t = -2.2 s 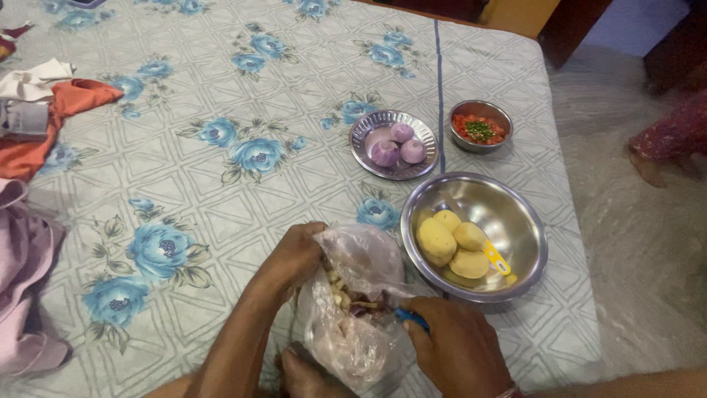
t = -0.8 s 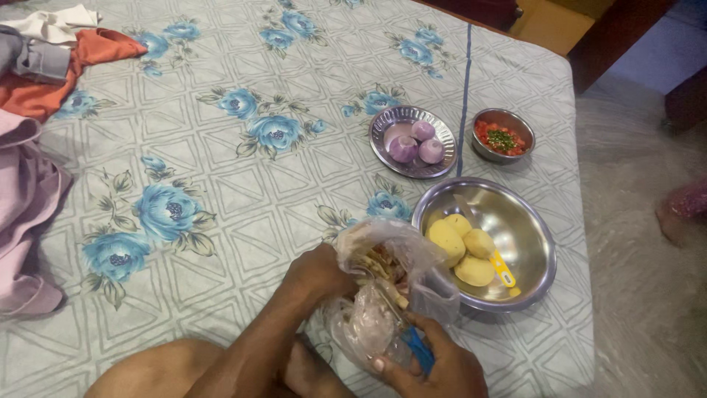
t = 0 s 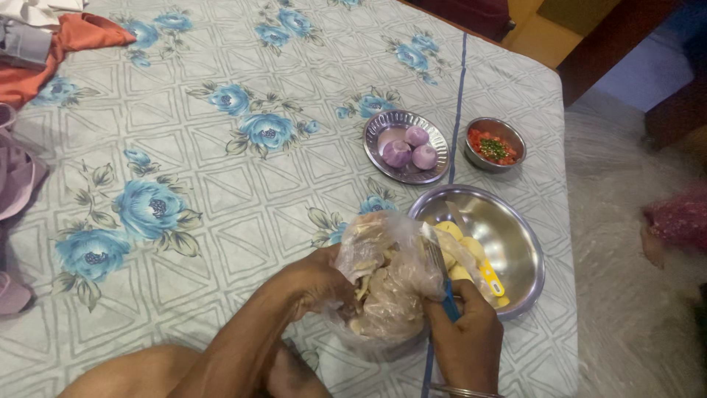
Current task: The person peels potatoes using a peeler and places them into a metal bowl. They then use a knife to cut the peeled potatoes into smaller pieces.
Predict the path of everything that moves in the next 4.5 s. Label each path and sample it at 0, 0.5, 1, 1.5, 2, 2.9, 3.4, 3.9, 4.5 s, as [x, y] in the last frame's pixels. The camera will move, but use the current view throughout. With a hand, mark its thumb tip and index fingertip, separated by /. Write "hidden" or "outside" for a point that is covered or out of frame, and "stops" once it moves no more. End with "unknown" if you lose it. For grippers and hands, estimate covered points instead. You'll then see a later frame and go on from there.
clear plastic bag of peels: [384, 282] [380, 276] [376, 281] [381, 293] [383, 290] [366, 290] [375, 295] [366, 300] [372, 296]
blue-handled peeler: [446, 287] [442, 281] [423, 297] [437, 307] [459, 306] [424, 299] [400, 328] [405, 321] [412, 307]
left hand: [353, 303]/[368, 264] [350, 300]/[359, 274] [363, 274]/[361, 271] [368, 280]/[367, 268] [351, 286]/[362, 266] [325, 250]/[320, 228] [346, 234]/[344, 234] [334, 272]/[357, 229] [349, 268]/[353, 230]
right hand: [425, 296]/[437, 288] [425, 287]/[440, 280] [403, 313]/[413, 274] [415, 312]/[427, 279] [437, 303]/[448, 288] [406, 310]/[421, 278] [399, 346]/[399, 308] [404, 335]/[417, 310] [415, 324]/[421, 311]

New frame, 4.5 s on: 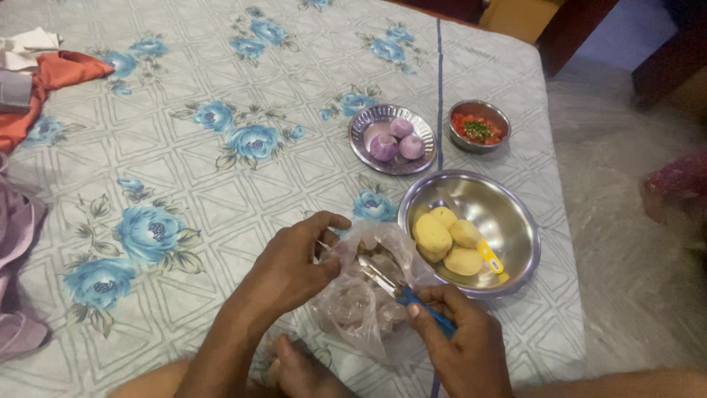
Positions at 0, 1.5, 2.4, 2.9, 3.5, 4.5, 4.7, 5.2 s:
clear plastic bag of peels: [367, 290] [346, 233] [329, 218] [334, 227] [321, 234] [307, 239] [300, 237] [297, 235]
blue-handled peeler: [408, 295] [409, 282] [407, 250] [416, 246] [403, 249] [395, 265] [393, 261] [339, 234]
left hand: [340, 266]/[341, 230] [316, 225]/[322, 210] [290, 213]/[304, 207] [290, 220]/[302, 207] [285, 229]/[294, 208] [282, 218]/[270, 230] [279, 217]/[261, 200] [253, 232]/[253, 181]
right hand: [412, 311]/[417, 298] [382, 272]/[389, 254] [376, 251]/[378, 245] [384, 244]/[387, 248] [364, 262]/[368, 244] [382, 281]/[384, 264] [386, 279]/[388, 257] [345, 259]/[346, 236]

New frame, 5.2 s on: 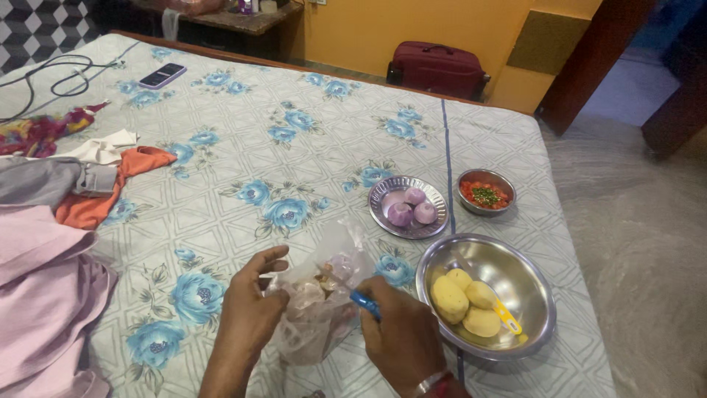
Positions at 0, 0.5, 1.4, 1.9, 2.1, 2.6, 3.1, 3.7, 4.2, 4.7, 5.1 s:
clear plastic bag of peels: [320, 298] [311, 302] [318, 309] [330, 310] [330, 320] [324, 309] [334, 313] [327, 297] stops
blue-handled peeler: [358, 297] [341, 304] [346, 299] [342, 298] [339, 301] [372, 299] [405, 311] [405, 313] [395, 325] [485, 296] [522, 262]
left hand: [282, 296]/[283, 250] [283, 266]/[298, 283] [289, 291]/[291, 290] [308, 282]/[314, 283] [315, 296]/[316, 288] [298, 283]/[262, 258] [308, 289]/[283, 255] [113, 306]/[213, 259] [87, 340]/[234, 266] [334, 293]/[361, 295] [451, 322]/[452, 330]
right hand: [364, 321]/[364, 299] [341, 312]/[342, 297] [349, 311]/[352, 291] [349, 307]/[351, 293] [342, 312]/[343, 293] [380, 311]/[381, 292] [410, 327]/[408, 310] [407, 327]/[410, 312] [401, 345]/[405, 324] [487, 314]/[487, 302] [526, 273]/[526, 259]

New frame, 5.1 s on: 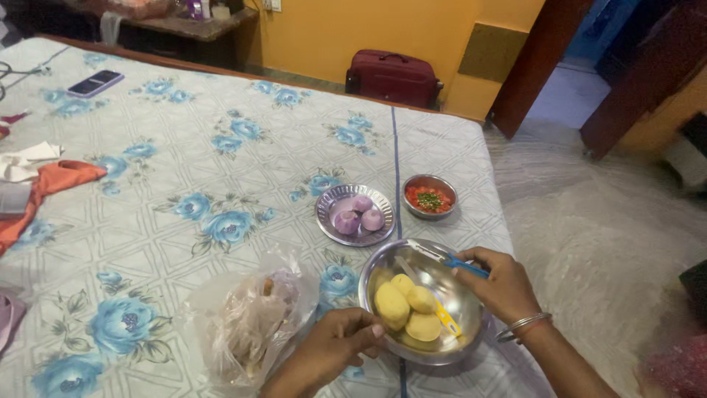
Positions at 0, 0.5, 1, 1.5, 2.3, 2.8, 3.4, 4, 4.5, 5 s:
blue-handled peeler: [452, 261] [427, 235] stops
large steel bowl: [424, 302] [421, 307] [421, 307] [408, 295] [377, 329] stops
yellow-handled knife: [437, 308] [437, 308] [437, 308] [396, 269] [413, 299] [409, 298] [415, 281] [416, 276] [400, 283] [392, 298]
large peeled potato: [391, 303] [391, 303] [391, 303] [391, 303] [350, 317] [357, 326] [374, 332] [377, 330] [371, 329] [363, 330]
left hand: [381, 327]/[385, 335] [353, 303]/[355, 305] [341, 292]/[337, 287] [366, 319]/[359, 298] [353, 333]/[339, 306] [367, 340]/[353, 314] [389, 340]/[393, 316] [393, 341]/[396, 312] [390, 334]/[390, 314] [376, 322]/[377, 309]
right hand: [456, 271]/[457, 258] [438, 244]/[439, 234] [448, 240]/[450, 234] [425, 309]/[418, 281] [425, 346]/[411, 342] [412, 346]/[407, 332] [374, 377]/[400, 312] [372, 379]/[401, 300] [361, 376]/[395, 319] [351, 375]/[380, 324]

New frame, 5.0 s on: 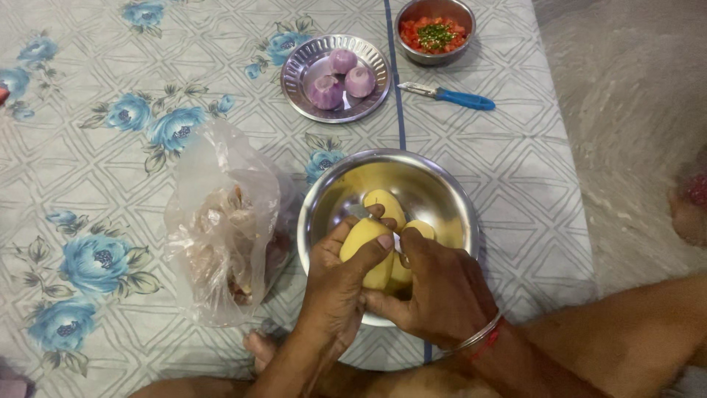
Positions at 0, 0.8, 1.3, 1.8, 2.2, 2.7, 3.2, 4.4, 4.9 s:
yellow-handled knife: [394, 239] [388, 257] hidden hidden hidden hidden hidden [396, 224] [399, 252]
large peeled potato: [367, 250] [360, 253] [376, 225] [381, 218] [383, 220] [380, 221] [385, 223] [365, 233] [349, 240]
left hand: [384, 238]/[384, 216] [355, 226]/[359, 217] [383, 238]/[369, 192] [377, 236]/[368, 183] [392, 244]/[372, 188] [388, 248]/[369, 192] [395, 252]/[370, 198] [378, 251]/[361, 202] [327, 217]/[351, 214]
right hand: [360, 300]/[390, 233] [363, 285]/[378, 268] [402, 243]/[410, 289] [410, 229]/[422, 284] [404, 236]/[413, 289] [401, 236]/[407, 287] [403, 232]/[413, 289] [416, 220]/[439, 280] [402, 265]/[420, 304]

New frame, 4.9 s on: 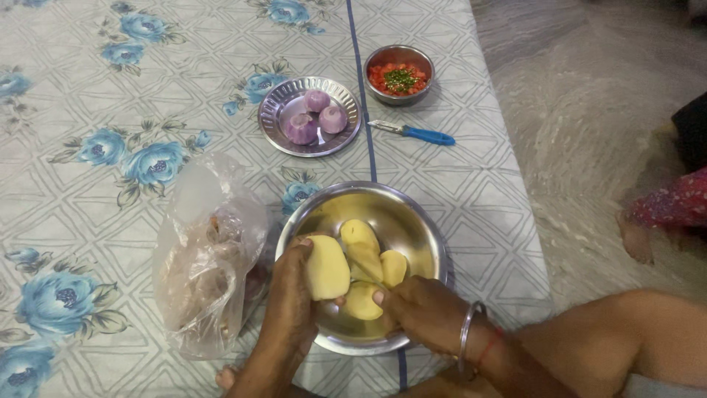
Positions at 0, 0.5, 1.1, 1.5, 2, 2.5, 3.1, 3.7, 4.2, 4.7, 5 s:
yellow-handled knife: [373, 277] [380, 253] [364, 266] [343, 268] [331, 292] [371, 255] [346, 265] [369, 256] [343, 266] [369, 255] [364, 257]
large peeled potato: [326, 266] [345, 285] [344, 290] [337, 285] [334, 277] [354, 289] [349, 283] [353, 289] [352, 282] [347, 287] [354, 291]
left hand: [304, 245]/[328, 242] [338, 253]/[359, 250] [341, 260]/[361, 252] [331, 262]/[352, 251] [320, 256]/[340, 247] [348, 260]/[365, 257] [337, 262]/[354, 254] [344, 258]/[358, 254] [338, 263]/[354, 253] [336, 259]/[349, 255] [341, 264]/[349, 261]
right hand: [377, 290]/[395, 329] [366, 330]/[377, 268] [332, 333]/[355, 277] [330, 320]/[355, 300] [343, 302]/[343, 325] [340, 344]/[360, 265] [338, 319]/[361, 302] [334, 342]/[365, 266] [339, 320]/[374, 313] [340, 331]/[373, 272] [337, 337]/[363, 276]

